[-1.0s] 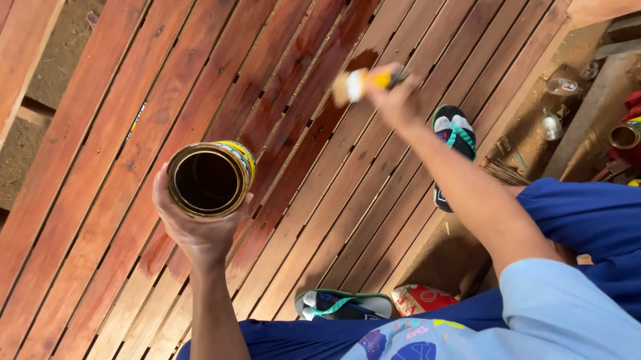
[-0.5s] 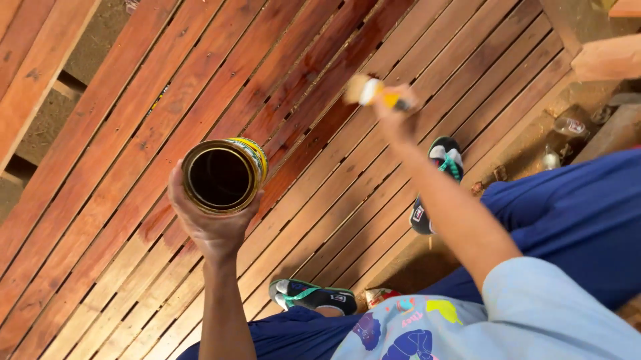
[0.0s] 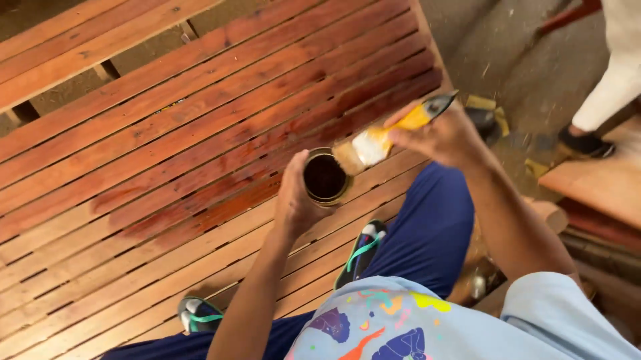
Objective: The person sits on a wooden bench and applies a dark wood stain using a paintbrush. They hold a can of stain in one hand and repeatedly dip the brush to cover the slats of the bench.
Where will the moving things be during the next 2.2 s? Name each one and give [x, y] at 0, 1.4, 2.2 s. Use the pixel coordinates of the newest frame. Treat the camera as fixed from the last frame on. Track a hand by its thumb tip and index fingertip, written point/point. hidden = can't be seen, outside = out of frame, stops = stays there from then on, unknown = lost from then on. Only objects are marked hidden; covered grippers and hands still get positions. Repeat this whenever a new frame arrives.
open yellow can of wood stain: [325, 177] [322, 95] [316, 51]
paintbrush with yellow and black handle: [393, 132] [425, 72] [407, 123]
left hand: [337, 206]/[306, 150] [339, 119]/[303, 70] [334, 75]/[292, 31]
right hand: [382, 141]/[386, 123] [421, 71]/[424, 69] [407, 123]/[409, 120]

